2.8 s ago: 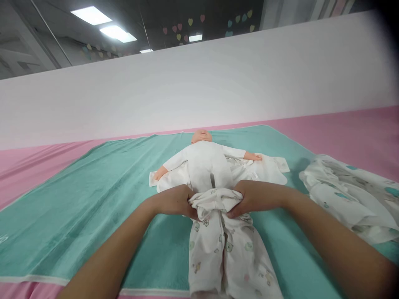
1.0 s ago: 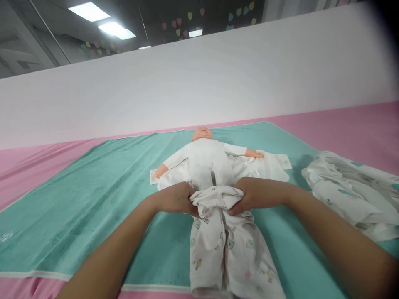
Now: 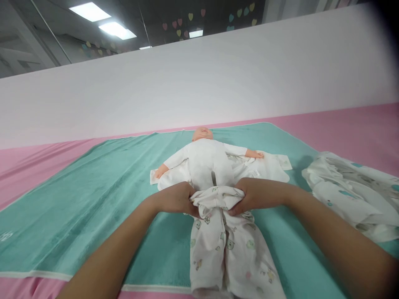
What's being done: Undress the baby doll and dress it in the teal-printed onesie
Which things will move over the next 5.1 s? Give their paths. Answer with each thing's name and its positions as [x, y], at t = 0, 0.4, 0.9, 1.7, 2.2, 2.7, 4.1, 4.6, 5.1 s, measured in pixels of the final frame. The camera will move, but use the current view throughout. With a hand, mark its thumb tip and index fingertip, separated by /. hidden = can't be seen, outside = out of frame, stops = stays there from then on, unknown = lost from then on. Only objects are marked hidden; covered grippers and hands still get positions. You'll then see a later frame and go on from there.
white animal-print baby pants: [226, 238] [226, 238] [227, 238] [227, 238] [228, 237] [238, 247] hidden [172, 274] [166, 232]
left hand: [202, 218]/[190, 212] [202, 217]/[191, 213] [202, 217]/[191, 212] [201, 217]/[191, 213] [206, 220]/[196, 214] [223, 265]/[220, 235] unknown
right hand: [233, 216]/[244, 209] [233, 216]/[241, 210] [233, 216]/[240, 210] [233, 216]/[240, 210] [231, 208]/[235, 206] [234, 202]/[232, 203] unknown

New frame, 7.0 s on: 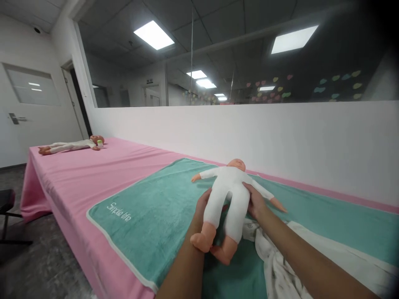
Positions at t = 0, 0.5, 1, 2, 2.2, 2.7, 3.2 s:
white animal-print baby pants: [276, 267] [276, 267] [276, 267] [289, 285] [296, 291] outside outside
white baby shirt: [324, 257] [324, 257] [344, 277] outside outside [323, 283] outside
right hand: [243, 183]/[239, 182] [241, 192]/[238, 191] unknown

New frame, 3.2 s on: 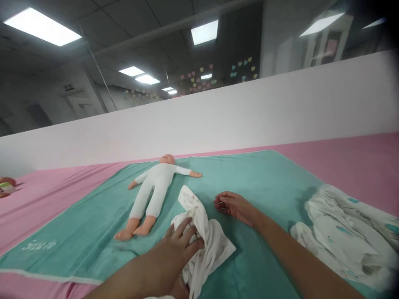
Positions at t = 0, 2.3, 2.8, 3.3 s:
right hand: [221, 198]/[217, 200] [216, 210]/[215, 211] [216, 213]/[213, 214] [272, 230]/[256, 220]

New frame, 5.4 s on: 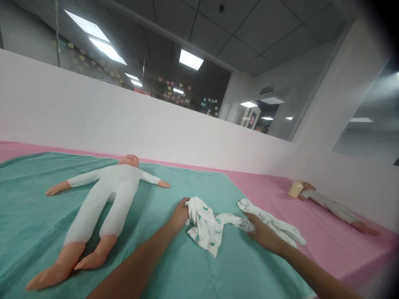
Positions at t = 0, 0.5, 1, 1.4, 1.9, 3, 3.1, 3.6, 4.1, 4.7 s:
teal-printed baby pants: [207, 224] [217, 230] [277, 246] [282, 223] stops
teal-printed onesie top: [274, 223] [274, 223] [274, 223] [256, 211] [237, 169] [211, 203] [215, 200] [219, 205] [202, 208] [205, 194]
left hand: [196, 205]/[198, 202] [204, 220]/[209, 218] [202, 223]/[208, 221] [201, 224]/[208, 223] [205, 215]/[203, 204] [200, 202]/[196, 206] [197, 200]/[190, 208] [211, 209]/[212, 194] [192, 203]/[191, 204] [171, 168]/[168, 165]
right hand: [251, 232]/[244, 213] [219, 224]/[216, 224] [296, 252]/[280, 242] [262, 215]/[264, 215] [262, 153]/[260, 155] [214, 193]/[209, 188] [220, 192]/[219, 186] [210, 202]/[207, 187] [201, 210]/[199, 206] [229, 192]/[230, 187]

